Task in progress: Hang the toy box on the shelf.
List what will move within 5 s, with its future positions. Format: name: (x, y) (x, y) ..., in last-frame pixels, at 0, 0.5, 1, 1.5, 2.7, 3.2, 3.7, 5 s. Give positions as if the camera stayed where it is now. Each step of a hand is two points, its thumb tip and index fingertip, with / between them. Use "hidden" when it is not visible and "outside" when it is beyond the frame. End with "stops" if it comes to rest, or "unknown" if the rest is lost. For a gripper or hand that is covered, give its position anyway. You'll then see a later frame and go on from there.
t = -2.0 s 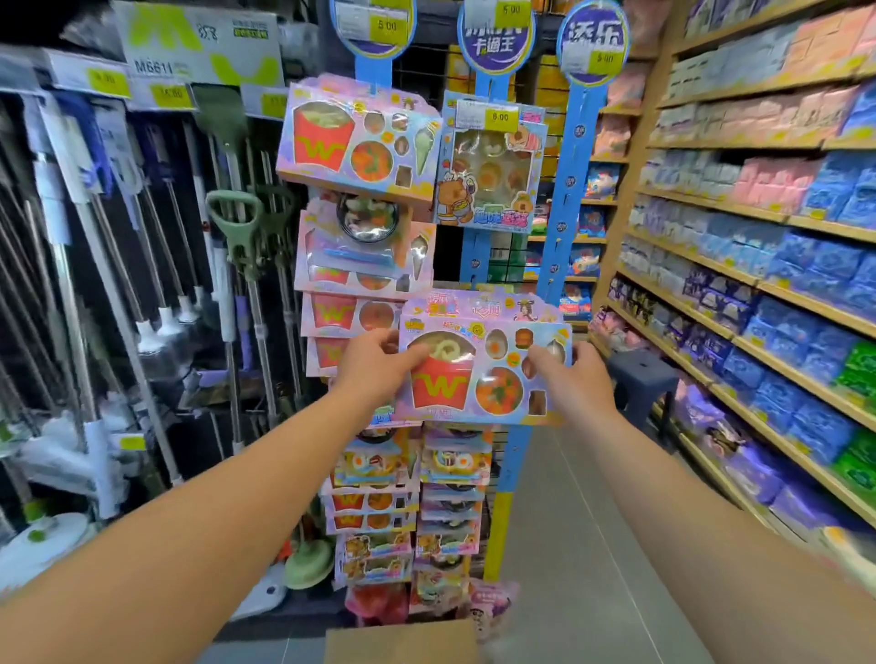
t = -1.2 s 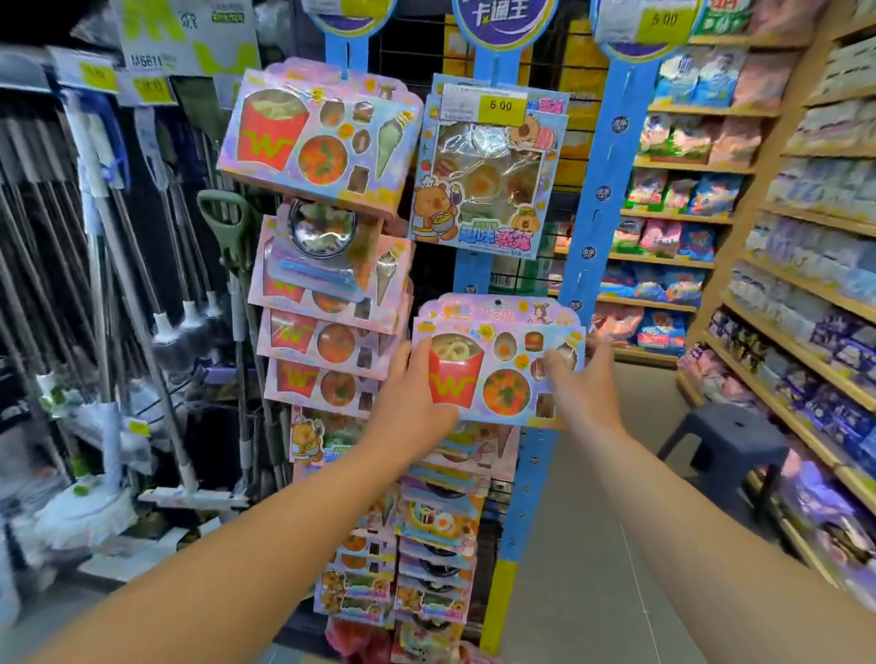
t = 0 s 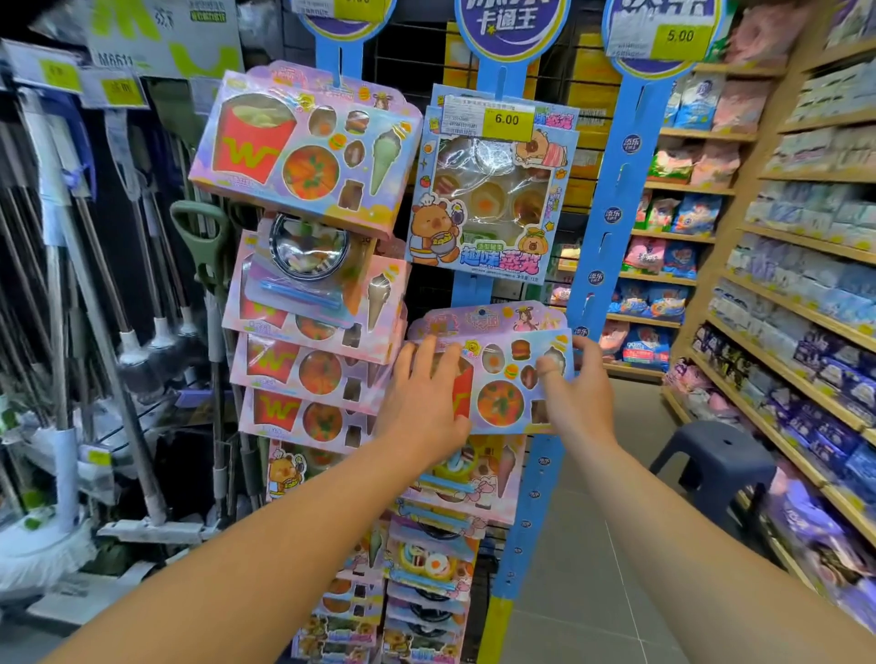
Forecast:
pastel fast-food toy box: (490, 374) (485, 340) (484, 334) (483, 353) (496, 372) (491, 364) (484, 347) (476, 371)
left hand: (463, 409)/(450, 338) (461, 396)/(450, 322) (461, 391)/(453, 316) (474, 415)/(456, 327) (474, 345)/(464, 286) (469, 347)/(450, 309) (479, 406)/(466, 306) (463, 429)/(477, 327)
right hand: (546, 354)/(560, 338) (546, 310)/(554, 296) (550, 302)/(549, 295) (540, 320)/(535, 321) (564, 346)/(571, 338) (556, 336)/(563, 327) (547, 315)/(552, 308) (541, 345)/(561, 310)

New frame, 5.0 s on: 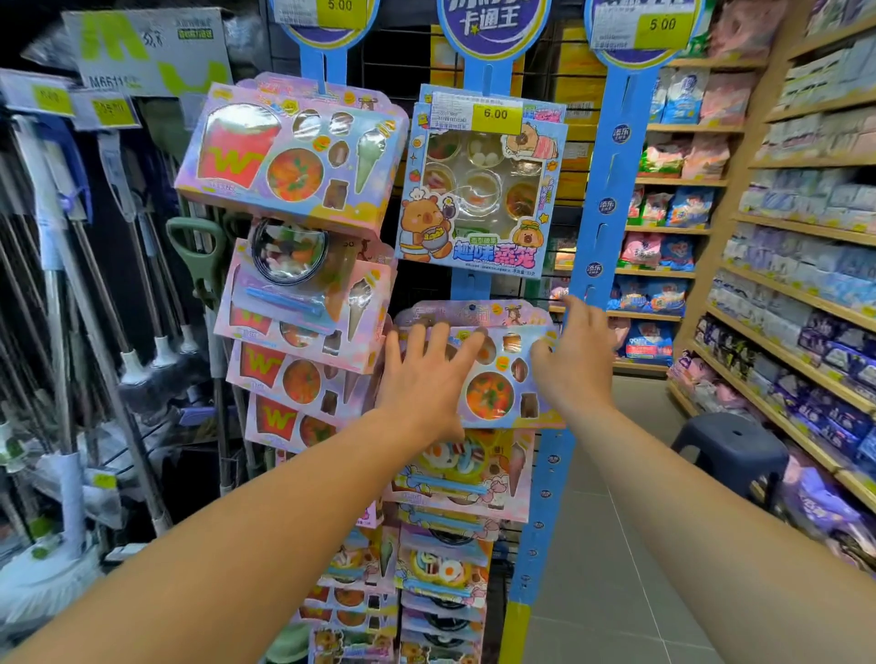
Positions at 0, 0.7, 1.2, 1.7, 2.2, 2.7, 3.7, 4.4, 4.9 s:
pastel fast-food toy box: (479, 370) (470, 360) (463, 363) (464, 358) (467, 358) (457, 366) (462, 365) (475, 346) (476, 343)
left hand: (469, 430)/(477, 326) (458, 417)/(468, 315) (447, 419)/(469, 319) (447, 412)/(473, 313) (440, 403)/(474, 311) (434, 407)/(466, 320) (442, 413)/(466, 317) (455, 393)/(476, 296) (462, 399)/(475, 291)
right hand: (543, 340)/(560, 304) (484, 315)/(486, 278) (484, 321)/(478, 271) (498, 317)/(474, 282) (485, 322)/(496, 277) (474, 334)/(473, 287) (476, 331)/(473, 280) (505, 317)/(550, 280) (506, 301)/(549, 283)

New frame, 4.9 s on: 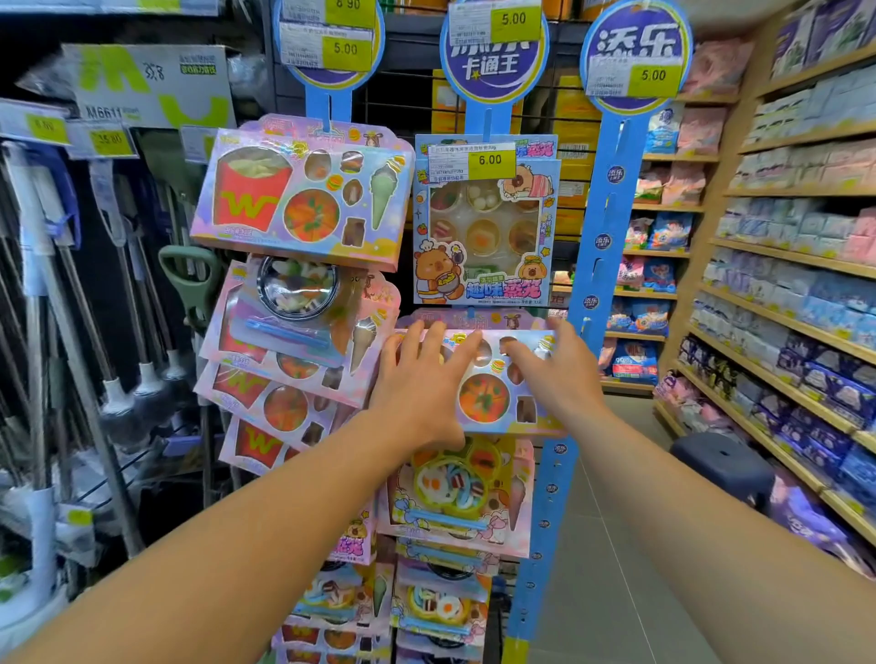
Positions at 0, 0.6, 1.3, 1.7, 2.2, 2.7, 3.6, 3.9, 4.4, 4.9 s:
pastel fast-food toy box: (476, 375) (470, 391) (467, 392) (470, 405) stops
left hand: (464, 433)/(476, 324) (456, 451)/(473, 355) (440, 459)/(458, 386) (438, 480)/(436, 412) (358, 565)/(354, 522) outside outside outside outside outside
right hand: (506, 334)/(548, 315) (506, 367)/(546, 344) (507, 426)/(517, 362) (494, 474)/(502, 405) (408, 586)/(429, 518) outside outside outside outside outside

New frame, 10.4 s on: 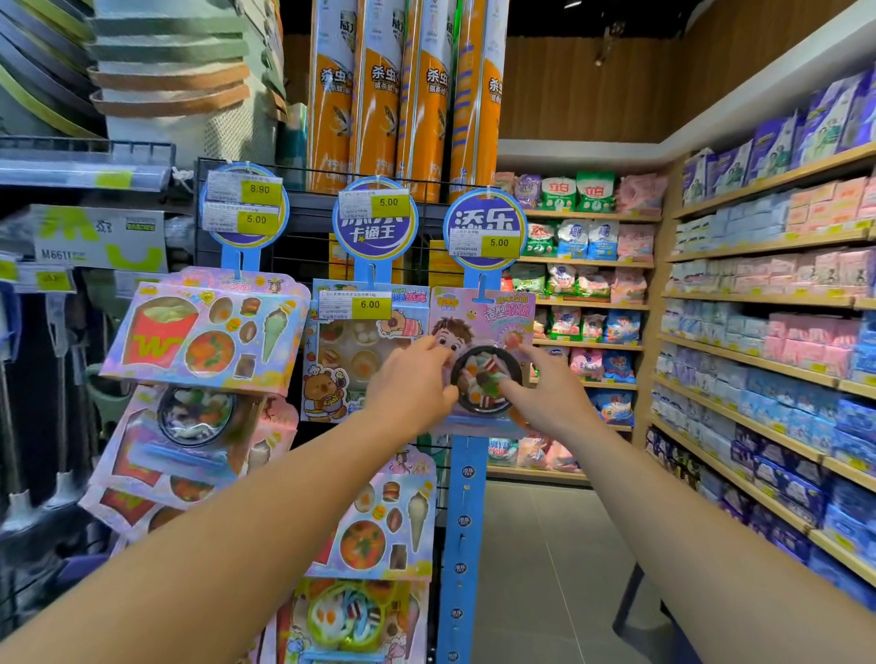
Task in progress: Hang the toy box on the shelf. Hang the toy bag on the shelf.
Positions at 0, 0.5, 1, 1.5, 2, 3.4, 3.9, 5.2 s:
left hand: (456, 383)/(449, 349) (445, 405)/(439, 372) (352, 543)/(358, 531) outside outside outside outside outside
right hand: (498, 377)/(516, 343) (503, 409)/(522, 374) (389, 589)/(410, 556) outside outside outside outside outside

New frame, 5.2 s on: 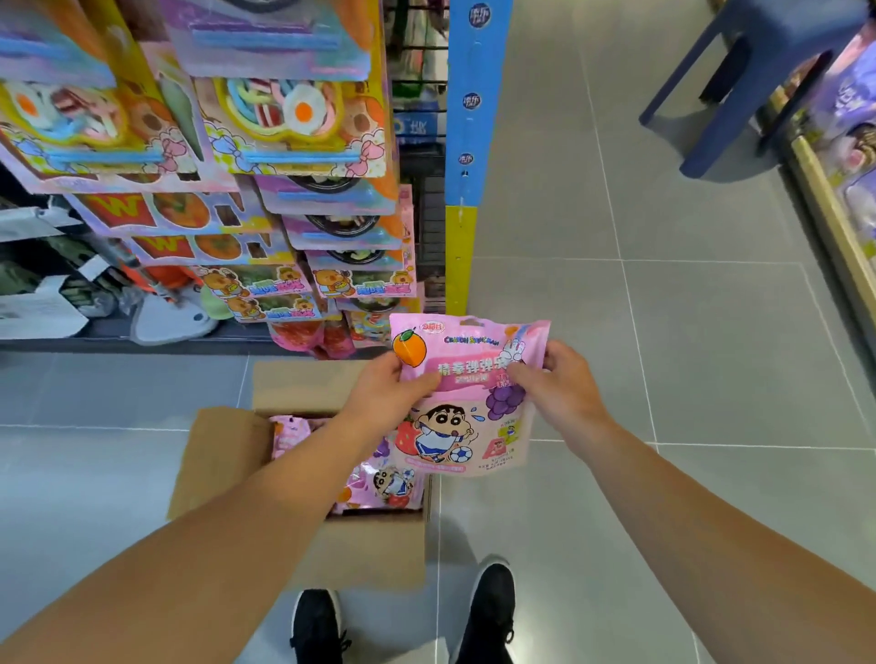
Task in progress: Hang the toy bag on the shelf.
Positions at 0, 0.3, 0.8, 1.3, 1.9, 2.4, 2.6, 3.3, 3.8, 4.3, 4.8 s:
pink cartoon pouch: (464, 394) (474, 384) (465, 361) (458, 337) (446, 322) (460, 327) (464, 342) (449, 334) (454, 324) (459, 326) (467, 336)
left hand: (437, 375)/(436, 365) (445, 363)/(447, 356) (438, 339)/(438, 335) (449, 331)/(438, 326) (434, 310)/(427, 309) (446, 309)/(440, 308) (452, 337)/(442, 331) (437, 332)/(430, 328) (437, 308)/(435, 309) (445, 301)/(440, 302) (452, 309)/(453, 309)
right hand: (510, 370)/(512, 356) (515, 342)/(515, 350) (491, 318)/(495, 285) (483, 301)/(478, 277) (472, 293)/(457, 255) (489, 289)/(482, 282) (491, 312)/(491, 316) (475, 322)/(456, 277) (478, 298)/(470, 285) (479, 279)/(480, 286) (477, 296)/(478, 303)

